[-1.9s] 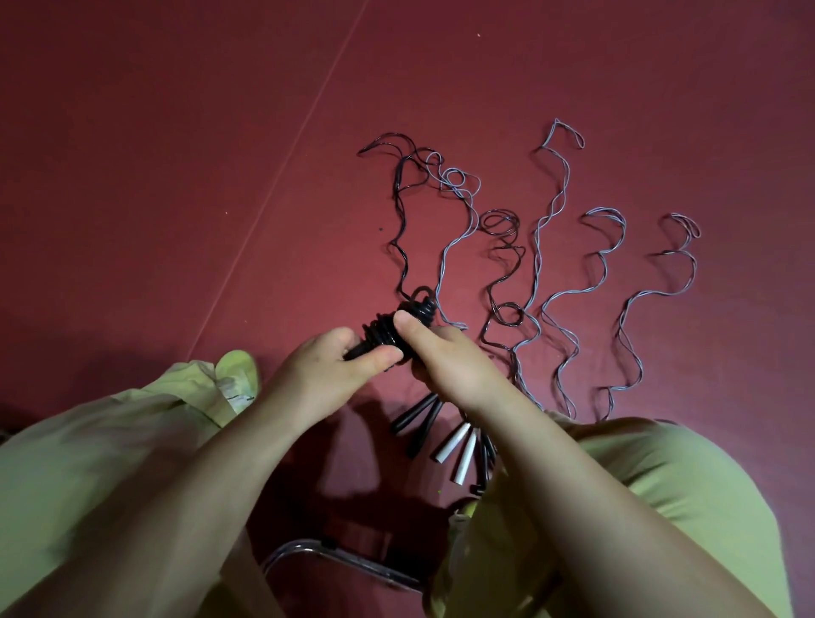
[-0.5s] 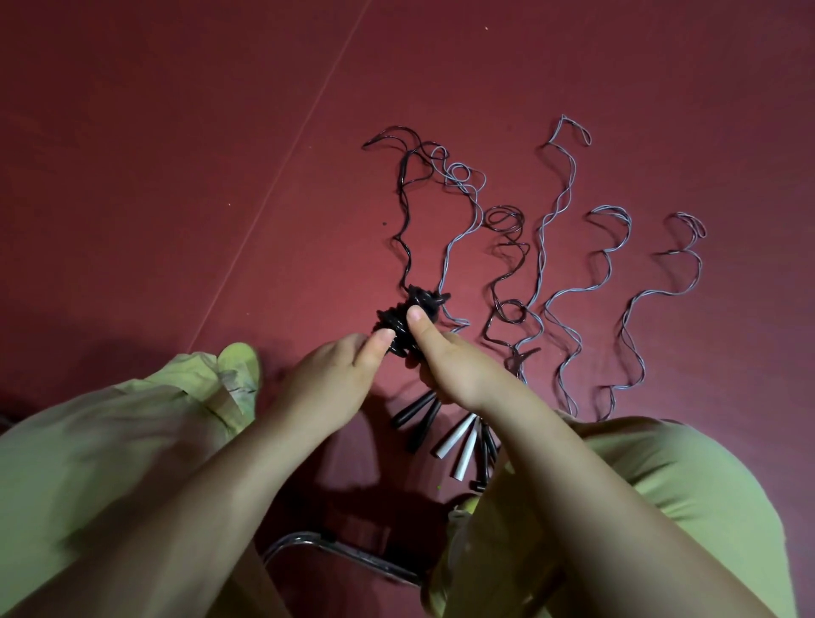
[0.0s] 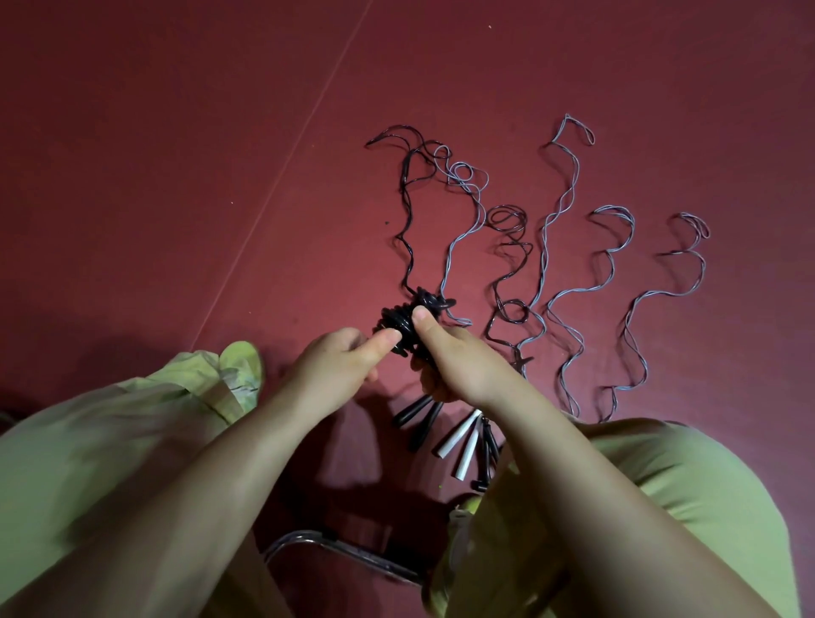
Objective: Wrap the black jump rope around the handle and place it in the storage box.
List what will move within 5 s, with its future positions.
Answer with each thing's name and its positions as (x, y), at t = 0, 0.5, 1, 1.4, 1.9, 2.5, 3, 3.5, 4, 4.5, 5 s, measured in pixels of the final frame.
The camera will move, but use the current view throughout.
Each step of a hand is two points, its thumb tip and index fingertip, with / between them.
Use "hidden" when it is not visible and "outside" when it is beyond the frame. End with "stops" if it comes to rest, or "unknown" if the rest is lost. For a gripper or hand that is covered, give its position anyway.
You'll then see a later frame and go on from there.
black jump rope with slim handles: (404, 330) (403, 348) (393, 334) (388, 323) (386, 335) (400, 348) (398, 340) (348, 298) (389, 333) stops
left hand: (397, 331)/(373, 365) (385, 313)/(416, 396) (379, 299)/(396, 376) (392, 320)/(377, 357) (403, 362)/(388, 339) (373, 308)/(414, 410) (399, 320)/(400, 378) (338, 271)/(362, 306) (391, 313)/(401, 350) (386, 317)/(406, 344) (402, 334)/(395, 324)
right hand: (413, 305)/(409, 367) (411, 318)/(423, 353) (406, 309)/(408, 375) (409, 306)/(405, 371) (392, 320)/(414, 364) (409, 335)/(400, 374) (404, 307)/(415, 370) (420, 331)/(436, 342) (465, 282)/(456, 265) (427, 307)/(417, 292) (418, 311)/(424, 311)

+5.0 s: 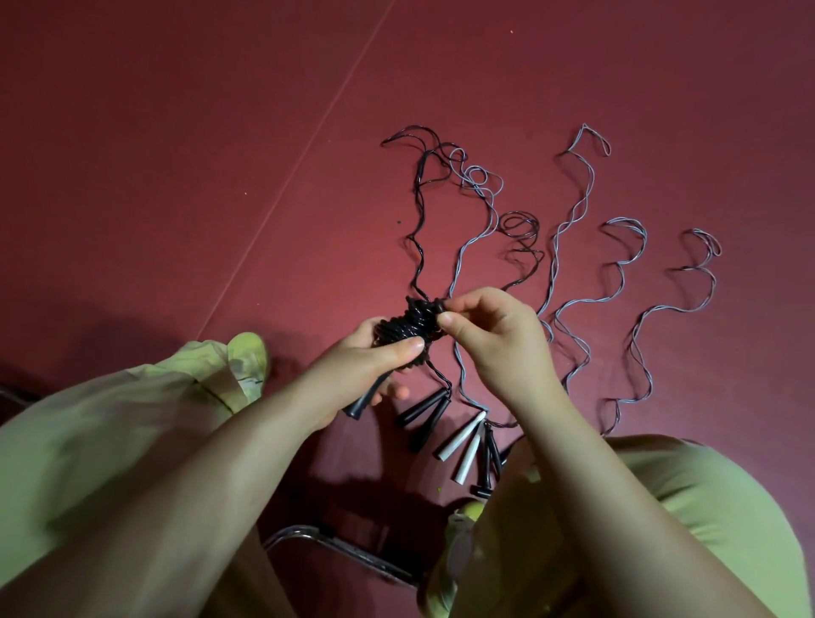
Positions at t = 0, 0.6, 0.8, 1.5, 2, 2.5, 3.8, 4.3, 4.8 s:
black jump rope with slim handles: (402, 338) (404, 354) (402, 352) (402, 356) (407, 357) (423, 373) (420, 380) (469, 411) outside
left hand: (419, 336)/(413, 325) (418, 355)/(412, 355) (422, 358)/(411, 349) (414, 358)/(418, 359) (435, 377)/(424, 334) (454, 414)/(443, 342) (441, 407)/(438, 362) (492, 395)/(493, 375) outside
right hand: (438, 314)/(444, 314) (433, 337)/(445, 350) (433, 330)/(448, 336) (433, 328)/(436, 329) (431, 311)/(433, 345) (442, 345)/(454, 355) (440, 339)/(450, 362) (514, 331)/(537, 369) outside

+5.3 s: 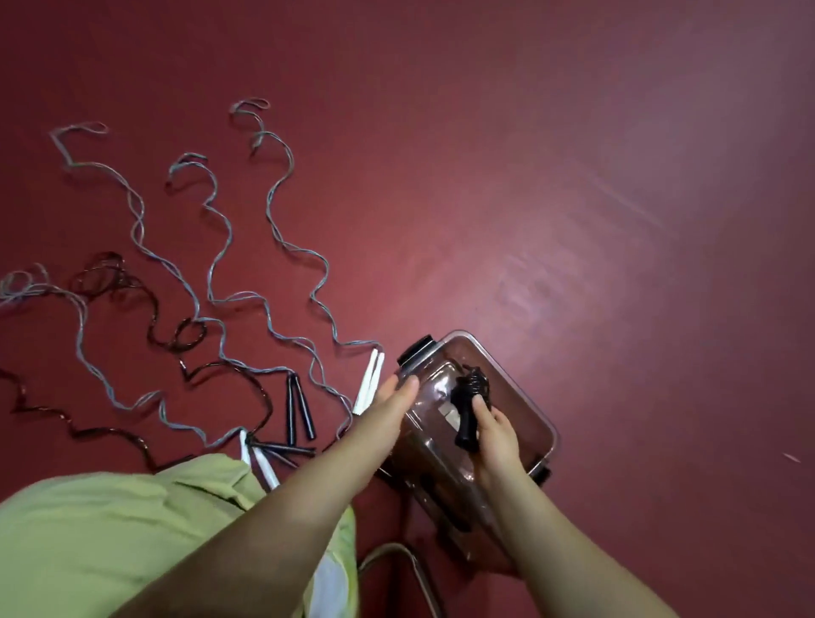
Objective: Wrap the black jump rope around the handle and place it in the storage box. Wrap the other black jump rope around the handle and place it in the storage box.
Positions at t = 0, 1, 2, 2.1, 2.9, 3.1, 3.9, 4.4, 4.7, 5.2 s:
black jump rope with thick handles: (70, 427) (70, 427) (110, 439) (86, 445) outside outside outside outside outside outside
left hand: (418, 378)/(408, 370) outside (86, 517)/(106, 520) (76, 528)/(82, 523) outside outside outside outside outside outside
right hand: (468, 399)/(463, 404) (61, 361)/(51, 347) (159, 487)/(169, 476) (117, 500)/(132, 503) outside outside outside outside outside outside

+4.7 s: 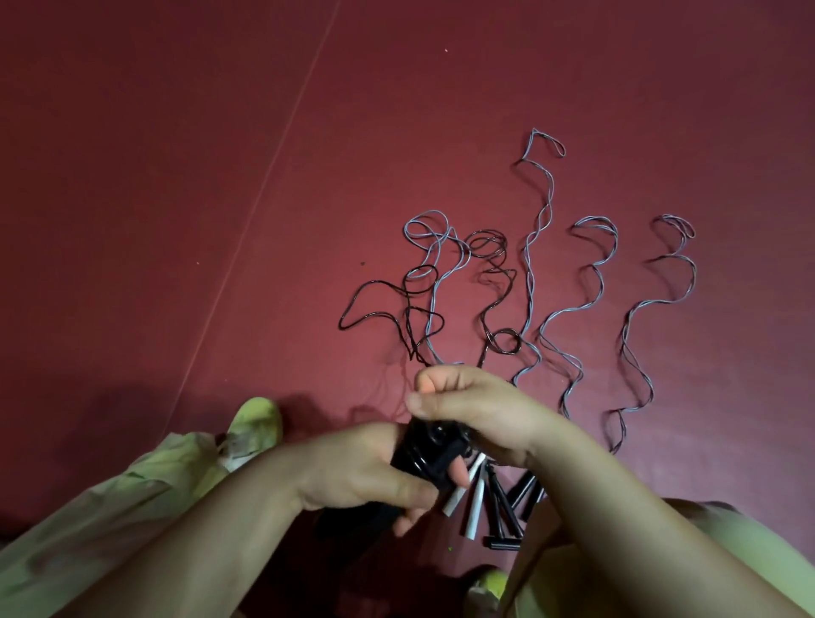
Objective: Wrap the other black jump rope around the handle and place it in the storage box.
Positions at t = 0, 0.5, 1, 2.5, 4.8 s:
black jump rope with thick handles: (414, 461) (379, 415) (378, 404) (381, 417) (403, 387)
left hand: (447, 501)/(458, 483) (420, 426)/(434, 397) (424, 390)/(419, 365) (425, 413)/(424, 412) (411, 372)/(419, 430)
right hand: (403, 403)/(431, 416) (425, 383)/(400, 381) (407, 358)/(449, 396) (418, 366)/(387, 371) (422, 344)/(423, 392)

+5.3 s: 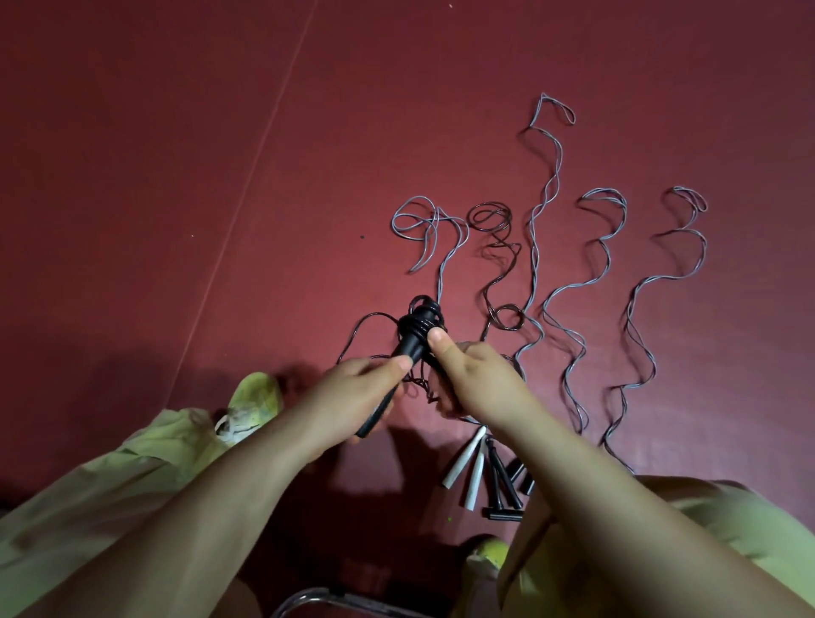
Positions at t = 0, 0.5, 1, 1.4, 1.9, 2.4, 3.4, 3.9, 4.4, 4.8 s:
black jump rope with thick handles: (409, 352) (423, 361) (406, 359) (406, 350) (415, 355) (411, 355) (420, 364) (412, 348) (407, 336) (411, 349)
left hand: (405, 354)/(402, 390) (432, 372)/(415, 394) (401, 338)/(416, 404) (390, 340)/(392, 392) (419, 386)/(402, 335) (409, 335)/(417, 397) (425, 371)/(424, 398) (392, 336)/(429, 396) (409, 347)/(402, 372) (414, 382)/(375, 359)
right hand: (426, 325)/(438, 393) (429, 326)/(441, 373) (421, 319)/(410, 378) (434, 320)/(448, 383) (425, 329)/(432, 363) (426, 318)/(441, 357) (437, 347)/(445, 358) (444, 312)/(411, 353) (440, 305)/(446, 381) (433, 308)/(425, 374)

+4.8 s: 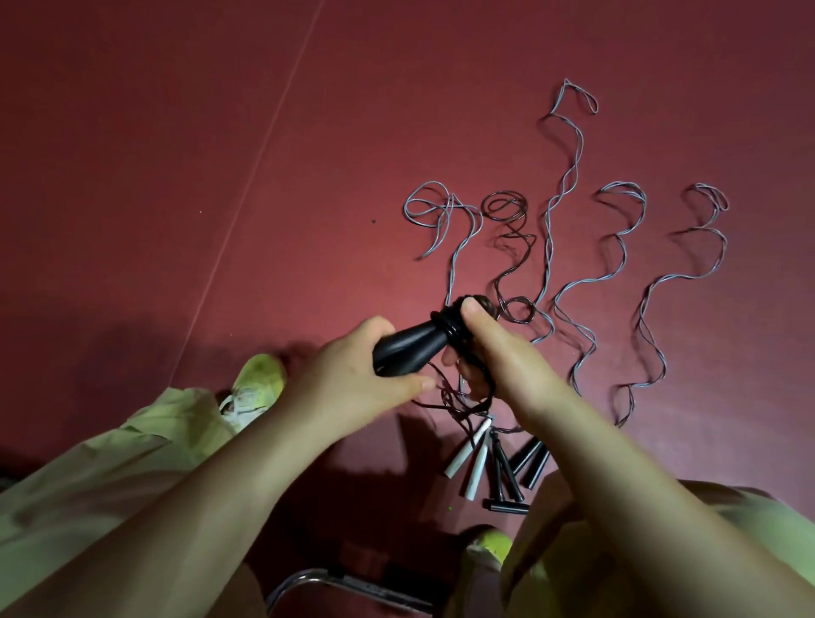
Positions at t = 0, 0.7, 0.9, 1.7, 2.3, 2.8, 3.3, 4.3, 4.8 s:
black jump rope with thick handles: (429, 338) (425, 349) (426, 346) (464, 346) (439, 339) (427, 335) (448, 337) (435, 330) (461, 343)
right hand: (456, 296)/(443, 364) (457, 306)/(456, 386) (458, 305)/(455, 378) (495, 315)/(445, 351) (462, 299)/(438, 367) (462, 298)/(428, 364) (462, 308)/(466, 349) (454, 313)/(436, 390) (492, 326)/(426, 347)

